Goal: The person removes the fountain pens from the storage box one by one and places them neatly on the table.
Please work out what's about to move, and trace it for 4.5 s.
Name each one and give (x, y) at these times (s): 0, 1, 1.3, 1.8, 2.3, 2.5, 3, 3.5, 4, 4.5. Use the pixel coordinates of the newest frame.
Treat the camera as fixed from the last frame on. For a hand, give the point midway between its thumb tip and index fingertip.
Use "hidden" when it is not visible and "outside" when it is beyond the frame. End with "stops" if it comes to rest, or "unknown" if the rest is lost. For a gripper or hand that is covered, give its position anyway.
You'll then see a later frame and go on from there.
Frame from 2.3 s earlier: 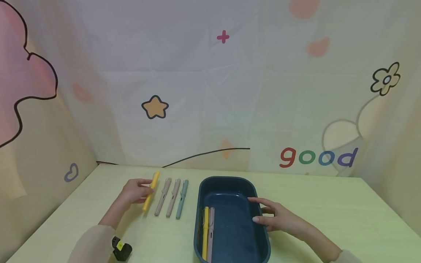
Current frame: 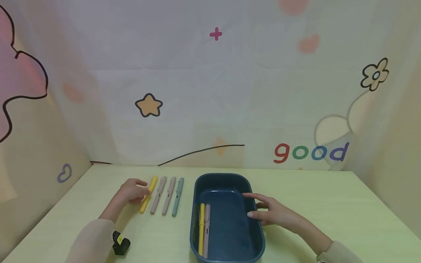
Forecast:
pale pink fountain pen: (207, 231) (207, 231) (207, 231) (207, 231) (207, 231) (207, 231) (202, 241) (204, 239) (214, 219) (212, 209)
left hand: (155, 186) (171, 182) (185, 188) (213, 205) (220, 213) (220, 216) (214, 217) (217, 215) (222, 213) (221, 200)

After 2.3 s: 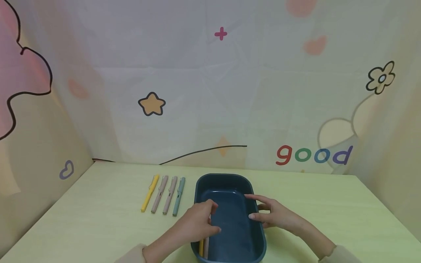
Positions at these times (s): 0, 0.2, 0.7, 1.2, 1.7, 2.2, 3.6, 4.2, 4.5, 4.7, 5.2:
pale pink fountain pen: (207, 246) (207, 246) (207, 244) (208, 243) (219, 223) (218, 213) (189, 199) (161, 194) (150, 191) (146, 190) (136, 189)
left hand: (221, 214) (221, 217) (215, 218) (218, 215) (223, 214) (223, 201) (196, 186) (170, 181) (160, 179) (156, 179) (147, 179)

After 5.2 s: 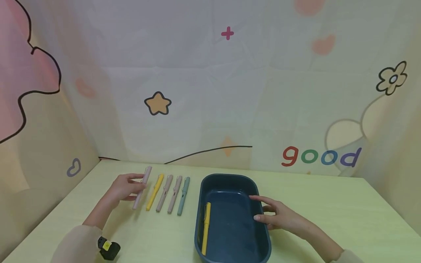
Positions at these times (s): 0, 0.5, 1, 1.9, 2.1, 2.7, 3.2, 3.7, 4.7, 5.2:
yellow fountain pen: (206, 228) (206, 228) (206, 228) (206, 228) (206, 228) (206, 228) (206, 228) (206, 228) (206, 228) (205, 241)
left hand: (152, 178) (151, 180) (152, 182) (152, 183) (152, 183) (149, 174) (167, 176) (191, 185) (219, 203) (218, 214)

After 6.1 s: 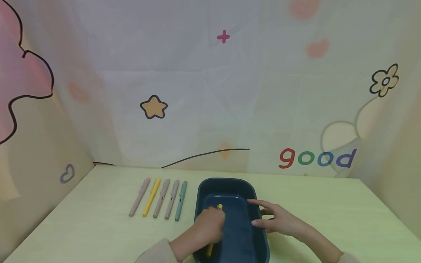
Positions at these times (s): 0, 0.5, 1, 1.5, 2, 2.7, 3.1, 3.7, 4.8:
yellow fountain pen: (214, 230) (221, 223) (220, 215) (215, 207) (199, 199) (153, 192) (136, 190) (127, 191) (128, 196)
left hand: (220, 223) (224, 218) (226, 205) (220, 197) (204, 189) (161, 183) (146, 179) (136, 183) (137, 188)

